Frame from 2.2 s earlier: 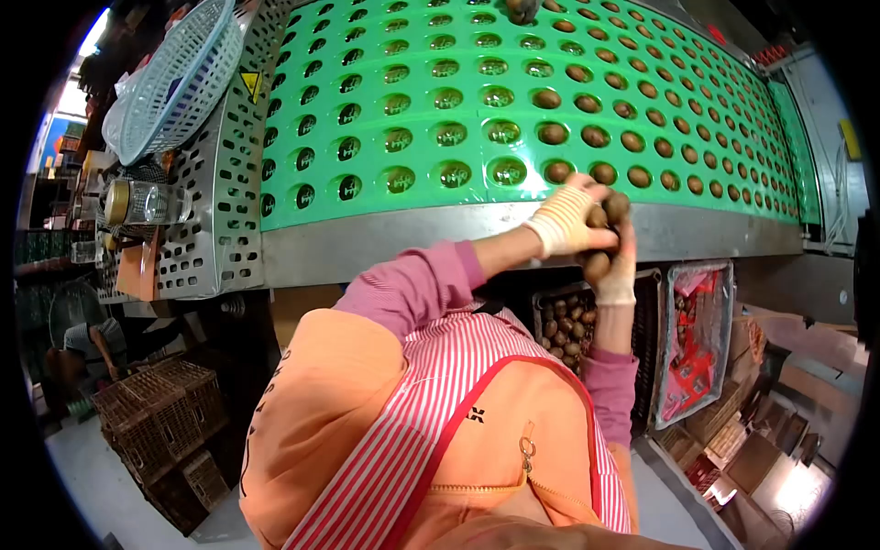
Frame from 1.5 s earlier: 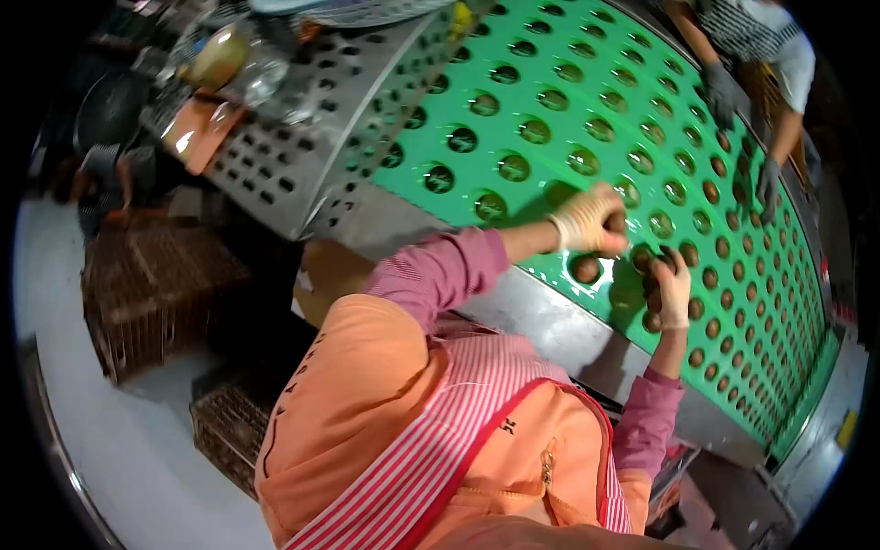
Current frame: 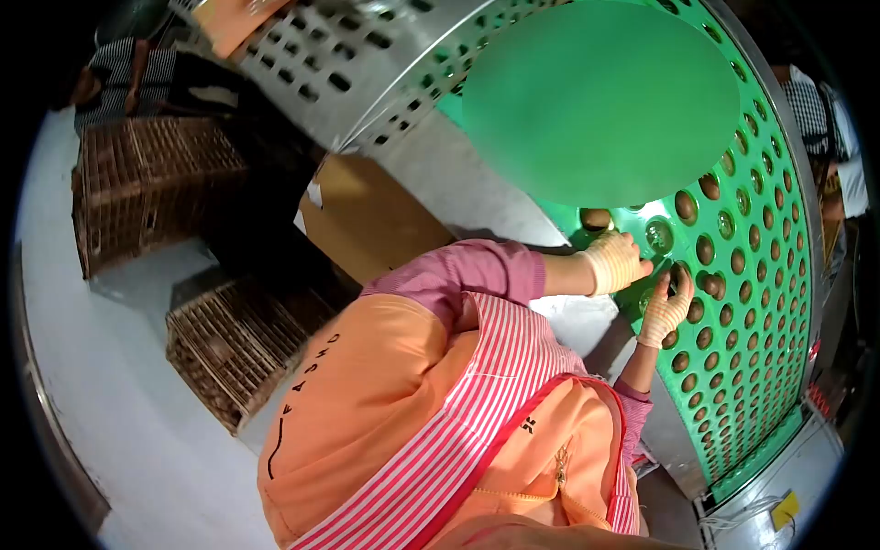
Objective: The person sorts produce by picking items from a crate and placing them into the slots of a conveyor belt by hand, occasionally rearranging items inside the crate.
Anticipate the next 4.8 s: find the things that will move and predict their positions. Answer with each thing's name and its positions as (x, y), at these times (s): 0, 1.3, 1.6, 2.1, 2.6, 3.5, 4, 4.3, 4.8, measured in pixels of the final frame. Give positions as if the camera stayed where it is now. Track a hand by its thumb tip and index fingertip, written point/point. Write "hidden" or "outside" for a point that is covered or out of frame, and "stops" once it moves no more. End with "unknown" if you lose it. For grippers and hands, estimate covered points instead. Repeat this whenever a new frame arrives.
handful of brown eggs: hidden (574, 402) (574, 402) (568, 399) (564, 401) (625, 451) (704, 192) (697, 126) (732, 208)
left hand: (625, 279)/(633, 265) (585, 390)/(594, 391) (575, 382)/(588, 383) (565, 379)/(570, 377) (568, 388)/(576, 382) (672, 228)/(689, 217) (618, 201)/(645, 180) (609, 207)/(637, 181) (625, 201)/(639, 175)
right hand: (667, 273)/(677, 265) (542, 411)/(566, 409) (556, 413)/(570, 402) (553, 410)/(568, 398) (538, 402)/(559, 400) (619, 460)/(628, 437) (679, 205)/(699, 176) (685, 134)/(694, 117) (739, 199)/(742, 205)

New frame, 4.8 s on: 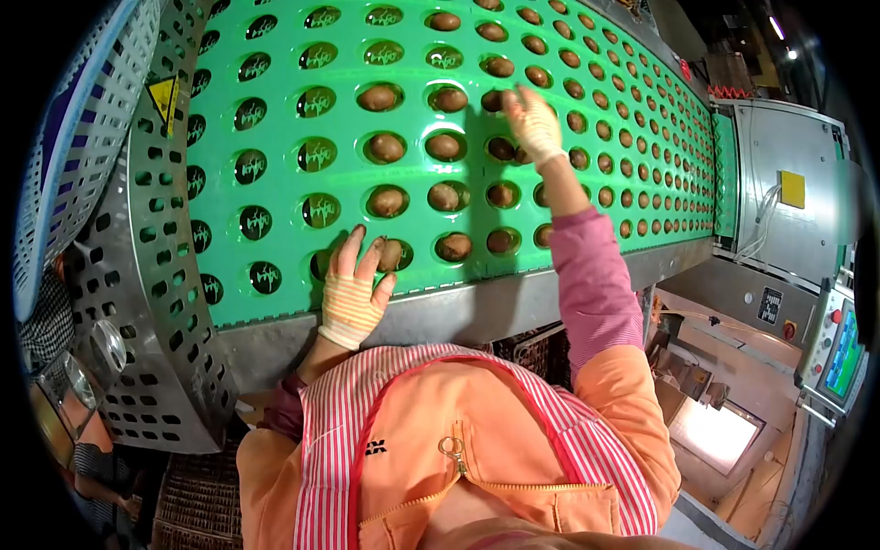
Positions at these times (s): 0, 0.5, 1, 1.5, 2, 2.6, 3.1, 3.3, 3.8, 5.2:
handful of brown eggs: hidden hidden hidden hidden (558, 336) (531, 327) (534, 323) (536, 320) (585, 359) (304, 154)
left hand: (395, 274)/(382, 240) (423, 324)/(399, 274) (332, 288)/(341, 256) (338, 205)/(347, 183) (583, 327)/(592, 310) (540, 337)/(558, 327) (537, 345)/(545, 333) (537, 343)/(545, 330) (614, 375)/(610, 358) (251, 119)/(243, 101)
right hand: (504, 98)/(514, 92) (434, 292)/(417, 252) (439, 340)/(428, 318) (513, 296)/(508, 278) (570, 349)/(570, 344) (542, 353)/(551, 347) (549, 344)/(551, 335) (548, 340)/(555, 331) (608, 374)/(590, 351) (297, 160)/(293, 144)

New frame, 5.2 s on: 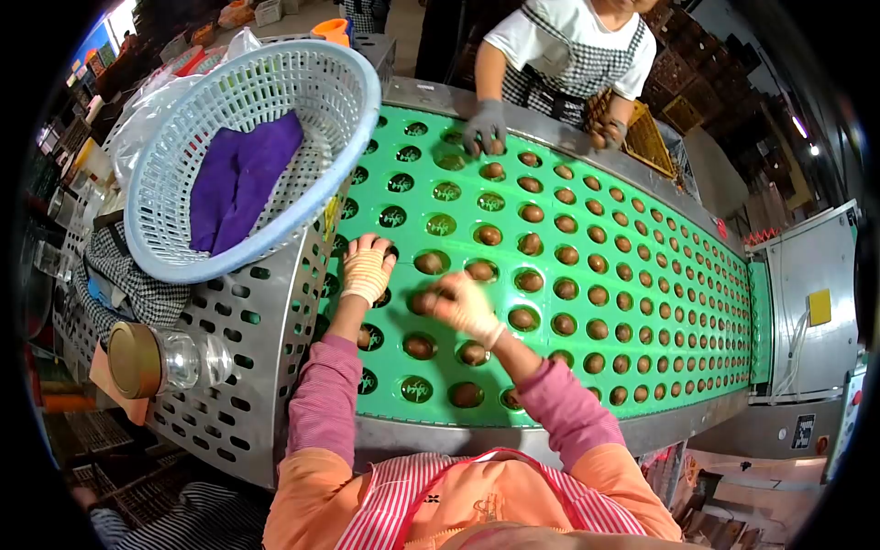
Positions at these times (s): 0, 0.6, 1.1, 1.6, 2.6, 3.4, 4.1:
handful of brown eggs: hidden hidden hidden (583, 498) (559, 494) outside outside
left hand: (390, 259)/(387, 243) (487, 334)/(488, 306) (595, 465)/(600, 456) (594, 464)/(616, 452) (595, 464)/(615, 450) (558, 537)/(552, 543) (541, 540)/(544, 540)
right hand: (430, 306)/(428, 294) (427, 420)/(419, 399) (643, 489)/(644, 484) (572, 511)/(590, 500) (554, 497)/(559, 489) outside outside

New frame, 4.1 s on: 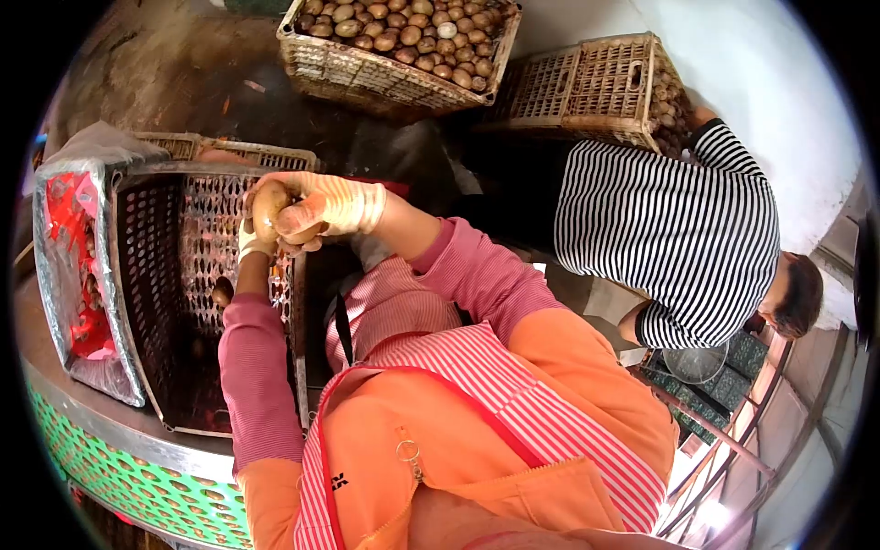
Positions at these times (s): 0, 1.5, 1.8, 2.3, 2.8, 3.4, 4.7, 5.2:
dark brown perforated plastic crate: (213, 282) (250, 334) stops
handful of brown eggs: (282, 216) (210, 523) (209, 524) (215, 536) (255, 527) (264, 530) (368, 521) hidden
brown egg: (221, 293) (374, 546) outside hidden hidden hidden hidden hidden
left hand: (285, 209)/(274, 192) (372, 518)/(373, 522) (393, 533)/(396, 540) (400, 521)/(391, 528) (253, 533)/(255, 536) (373, 507)/(372, 519) (342, 525)/(336, 531) (325, 508)/(315, 519)
right hand: (284, 224)/(249, 209) (202, 538)/(209, 519) (201, 540)/(208, 517) (205, 548)/(213, 531) (263, 526)/(255, 533) (273, 539)/(271, 531) (375, 534)/(366, 520) (256, 364)/(223, 332)

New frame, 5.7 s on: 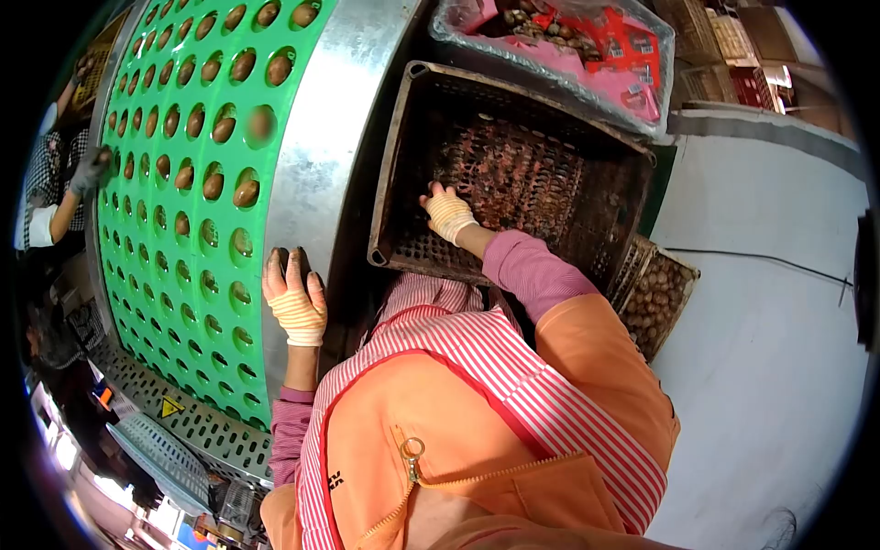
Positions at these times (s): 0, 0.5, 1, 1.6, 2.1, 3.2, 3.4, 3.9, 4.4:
dark brown perforated plastic crate: (506, 179) (506, 179) (506, 179) (506, 179) (506, 179) (669, 202) (709, 300) (572, 170) (543, 394)
handful of brown eggs: (432, 201) (450, 132) (334, 241) (194, 276) hidden hidden hidden hidden hidden
left hand: (311, 273)/(295, 250) (310, 293)/(291, 271) (296, 326)/(256, 280) (169, 304)/(159, 302) (202, 260)/(189, 243) (554, 251)/(569, 196) (618, 297)/(649, 254) (467, 96)/(509, 74) (597, 235)/(625, 245)
right hand: (434, 220)/(424, 198) (446, 115)/(443, 124) (317, 268)/(324, 209) (194, 272)/(180, 261) (254, 306)/(259, 291) (600, 327)/(597, 313) (628, 413)/(635, 397) (466, 248)/(482, 244) (463, 501)/(485, 498)

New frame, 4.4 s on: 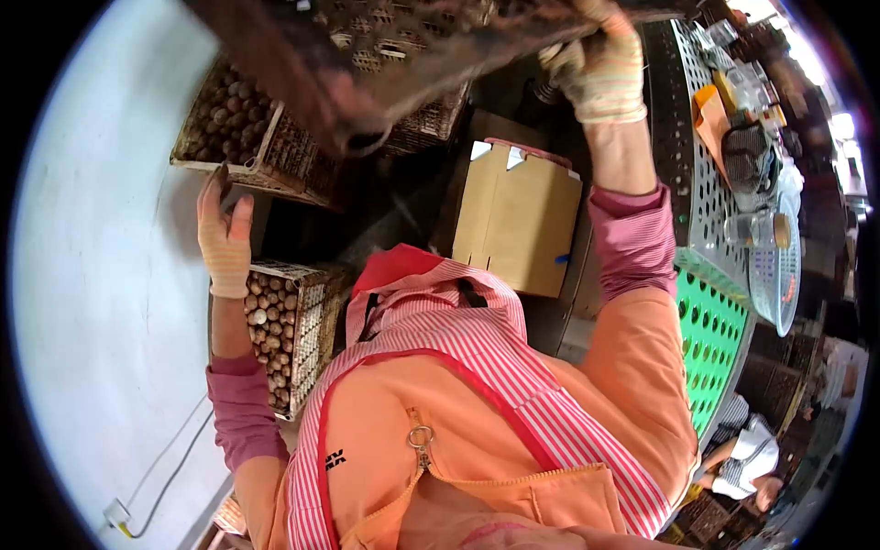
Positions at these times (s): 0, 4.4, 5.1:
tan crate full of dark eggs: hidden (315, 90) (324, 37)
left hand: (241, 195)/(220, 170) (313, 105)/(307, 93) (264, 122)/(254, 125)
right hand: outside (394, 2)/outside outside

